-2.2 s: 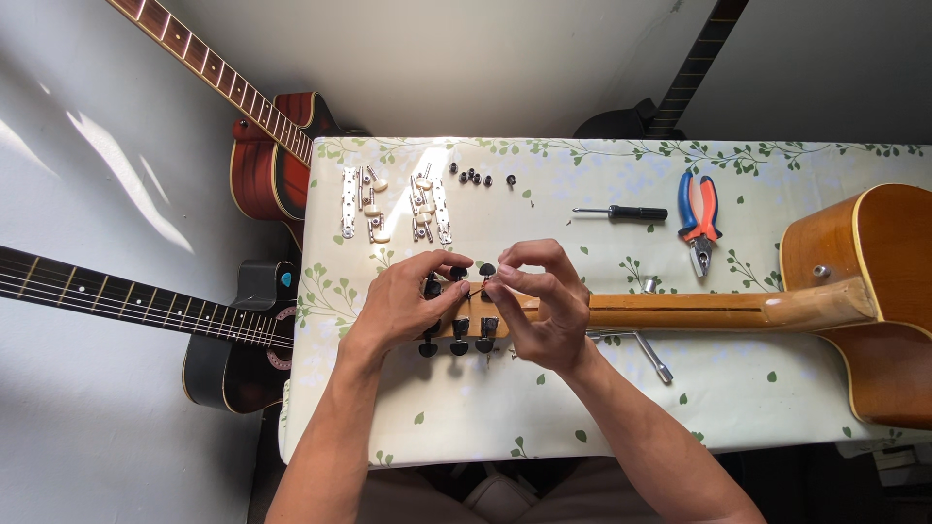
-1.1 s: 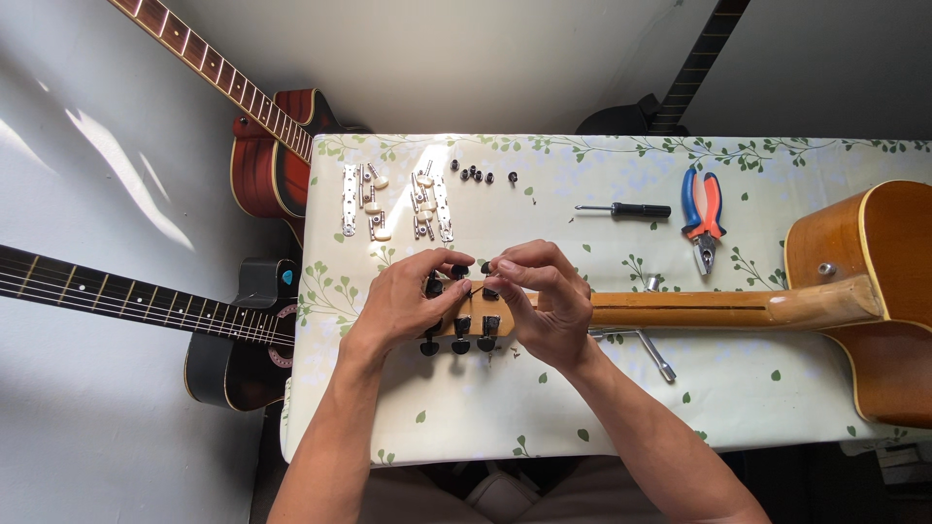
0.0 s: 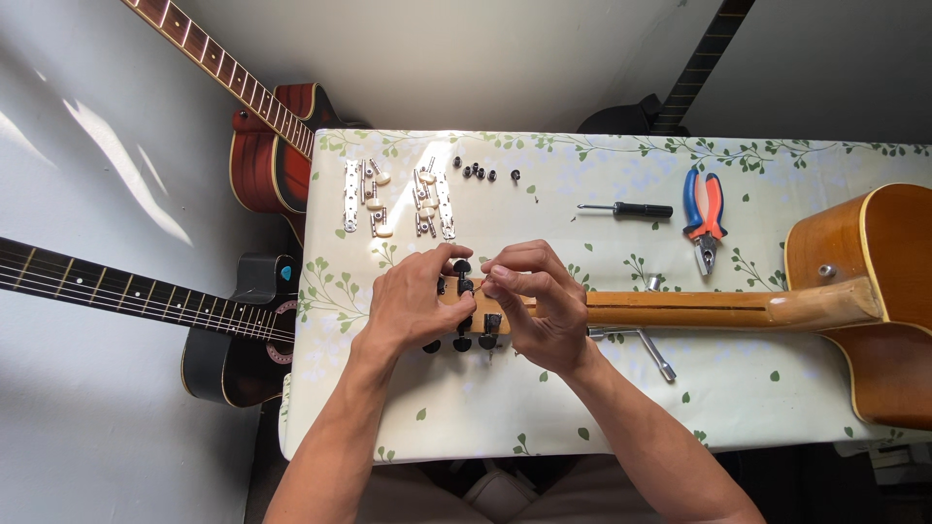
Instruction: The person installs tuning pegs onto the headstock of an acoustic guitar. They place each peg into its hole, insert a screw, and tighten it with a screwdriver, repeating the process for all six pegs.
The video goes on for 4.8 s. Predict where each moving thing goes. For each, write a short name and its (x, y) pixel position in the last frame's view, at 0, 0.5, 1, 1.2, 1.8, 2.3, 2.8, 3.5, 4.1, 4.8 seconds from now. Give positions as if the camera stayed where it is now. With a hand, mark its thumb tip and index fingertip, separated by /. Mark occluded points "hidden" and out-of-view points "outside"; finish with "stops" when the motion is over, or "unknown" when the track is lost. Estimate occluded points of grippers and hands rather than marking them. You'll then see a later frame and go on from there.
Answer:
small screwdriver with red and clear handle: (486, 282) (476, 300) hidden hidden hidden hidden hidden hidden hidden (482, 290)
left hand: (472, 297)/(467, 255) (469, 301)/(464, 256) (467, 300)/(449, 281) stops
right hand: (487, 282)/(484, 274) (476, 307)/(473, 309) (503, 305)/(499, 305) (523, 307)/(499, 303) (497, 288)/(498, 293) (517, 297)/(497, 297) (521, 295)/(510, 297) (521, 289)/(513, 287) (516, 294)/(514, 297) (507, 298)/(504, 280)

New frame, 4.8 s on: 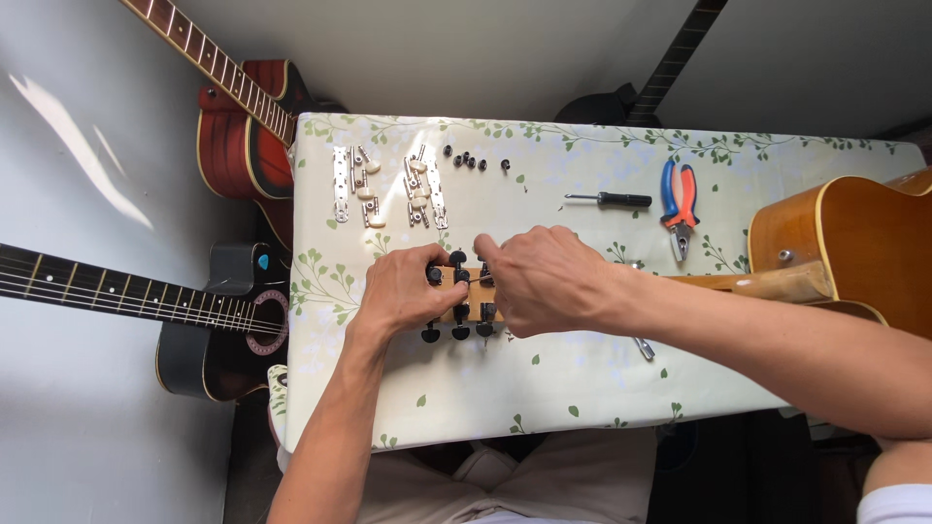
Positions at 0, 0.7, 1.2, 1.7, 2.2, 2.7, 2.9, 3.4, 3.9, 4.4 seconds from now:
small screwdriver with red and clear handle: (485, 279) hidden hidden hidden hidden hidden hidden hidden (562, 295) (551, 324)
left hand: (467, 287)/(450, 272) (470, 288)/(449, 273) (470, 290)/(449, 277) (472, 285)/(450, 275) (470, 291)/(452, 271) (470, 289)/(448, 275) (468, 287)/(449, 274) (470, 299)/(452, 275) (438, 260)/(440, 264) (434, 261)/(436, 261)
right hand: (511, 288)/(505, 270) (535, 296)/(512, 279) (533, 302)/(508, 286) (528, 302)/(505, 283) (528, 286)/(505, 287) (521, 296)/(509, 287) (523, 298)/(506, 286) (520, 293)/(507, 283) (570, 305)/(558, 302) (540, 321)/(533, 320)

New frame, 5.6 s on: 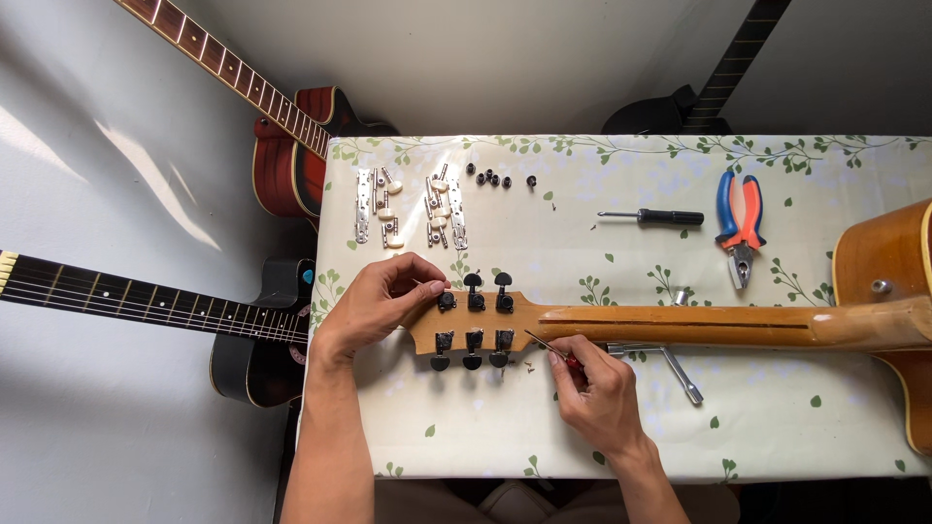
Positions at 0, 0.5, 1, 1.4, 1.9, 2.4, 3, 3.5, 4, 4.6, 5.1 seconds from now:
small screwdriver with red and clear handle: (568, 360) (567, 358) (555, 365) (553, 374) (544, 387) (566, 375) (529, 394) (554, 384) (545, 388) (543, 378) (549, 295)
left hand: (443, 287)/(445, 286) (449, 308)/(449, 285) (451, 302)/(450, 279) (437, 253)/(424, 244) (438, 251)/(436, 250) (434, 250)/(433, 250) (437, 253)/(435, 252) (446, 262)/(447, 262) (444, 258)/(445, 261) (448, 263)/(449, 266) (494, 316)/(499, 312)
right hand: (554, 356)/(551, 355) (553, 354)/(551, 351) (547, 368)/(539, 364) (537, 379)/(541, 373) (520, 379)/(513, 377) (551, 374)/(543, 364) (514, 373)/(509, 372) (527, 369)/(524, 365) (518, 379)/(514, 368) (524, 368)/(520, 365) (506, 293)/(503, 290)

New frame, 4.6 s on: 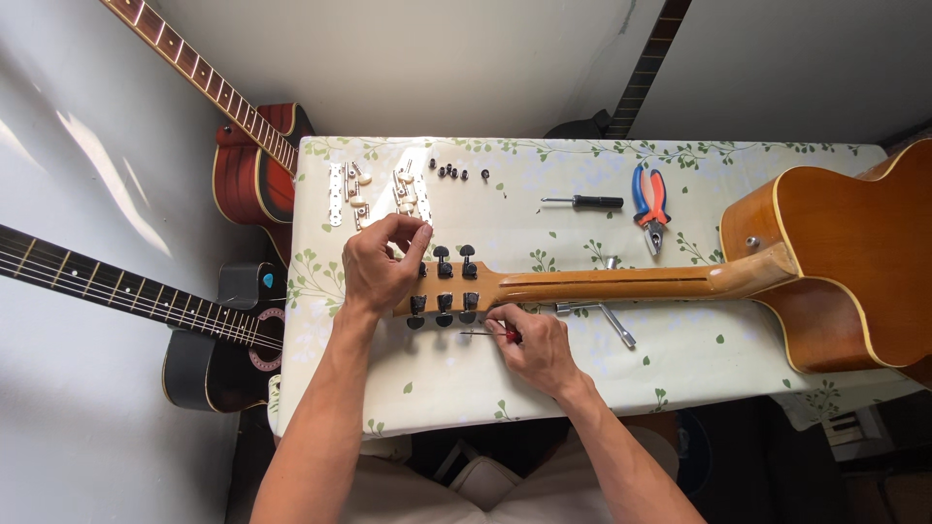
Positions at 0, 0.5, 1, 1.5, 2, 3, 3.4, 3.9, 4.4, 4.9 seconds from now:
small screwdriver with red and clear handle: (508, 332) (511, 248) (521, 279) (558, 317) (543, 320) (550, 330) (540, 333) (507, 220) (497, 235) (484, 216)
left hand: (425, 227)/(426, 230) (468, 267)/(472, 261) (439, 237)/(443, 233) (439, 240)/(442, 236) (440, 238)/(442, 233) (440, 238)/(443, 235) (437, 239)/(441, 237) (465, 250)/(467, 230) (460, 240)/(467, 236) (451, 239)/(449, 234)
right hand: (491, 325)/(488, 323) (476, 249)/(473, 248) (503, 288)/(501, 282) (540, 318)/(535, 309) (529, 313)/(532, 309) (534, 337)/(530, 324) (523, 332)/(519, 327) (474, 224)/(478, 230) (466, 237)/(471, 243) (495, 226)/(471, 209)

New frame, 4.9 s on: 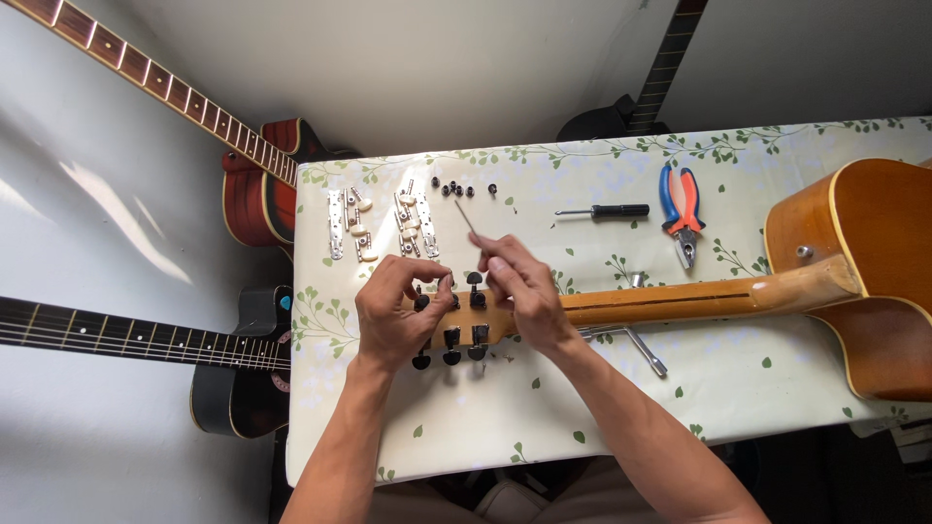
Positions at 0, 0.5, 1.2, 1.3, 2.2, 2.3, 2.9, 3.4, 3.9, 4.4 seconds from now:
small screwdriver with red and clear handle: (484, 247) (533, 252) (530, 269) (530, 270) (517, 260) (510, 262) (477, 284) (457, 294) (446, 294) (421, 286)
tiny metal screw: hidden (450, 273) (455, 278) (455, 278) (453, 284) (450, 288) (437, 302) (423, 308) (419, 312) hidden
left hand: (448, 277)/(445, 273) (444, 274)/(445, 270) (453, 282)/(456, 277) (454, 281)/(455, 278) (452, 286)/(452, 284) (448, 290)/(450, 289) (436, 300)/(438, 303) (423, 280)/(425, 272) (416, 283)/(419, 276) (418, 283)/(422, 290)
right hand: (496, 259)/(470, 239) (547, 225)/(533, 243) (548, 237)/(537, 265) (548, 237)/(538, 264) (525, 248)/(541, 225) (525, 255)/(529, 221) (492, 280)/(495, 241) (465, 296)/(460, 261) (455, 294)/(446, 260) (424, 279)/(406, 263)

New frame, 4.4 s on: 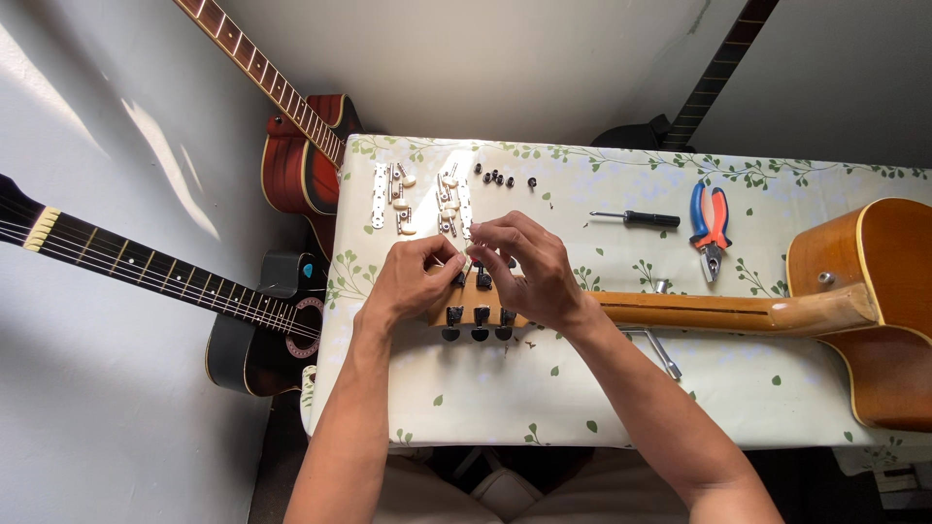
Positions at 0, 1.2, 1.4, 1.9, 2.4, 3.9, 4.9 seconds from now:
small screwdriver with red and clear handle: (475, 255) (483, 262) (480, 259) (482, 263) (483, 259) (470, 281) hidden
left hand: (459, 258)/(461, 266) (461, 282)/(468, 261) (463, 286)/(472, 263) (457, 268)/(468, 261) (479, 274)/(479, 265) (461, 294)/(461, 267) (459, 293)/(462, 259)
right hand: (477, 250)/(465, 230) (489, 254)/(492, 239) (487, 255)/(476, 245) (489, 256)/(495, 251) (485, 256)/(486, 255) (485, 283)/(493, 273) (490, 277)/(478, 274)

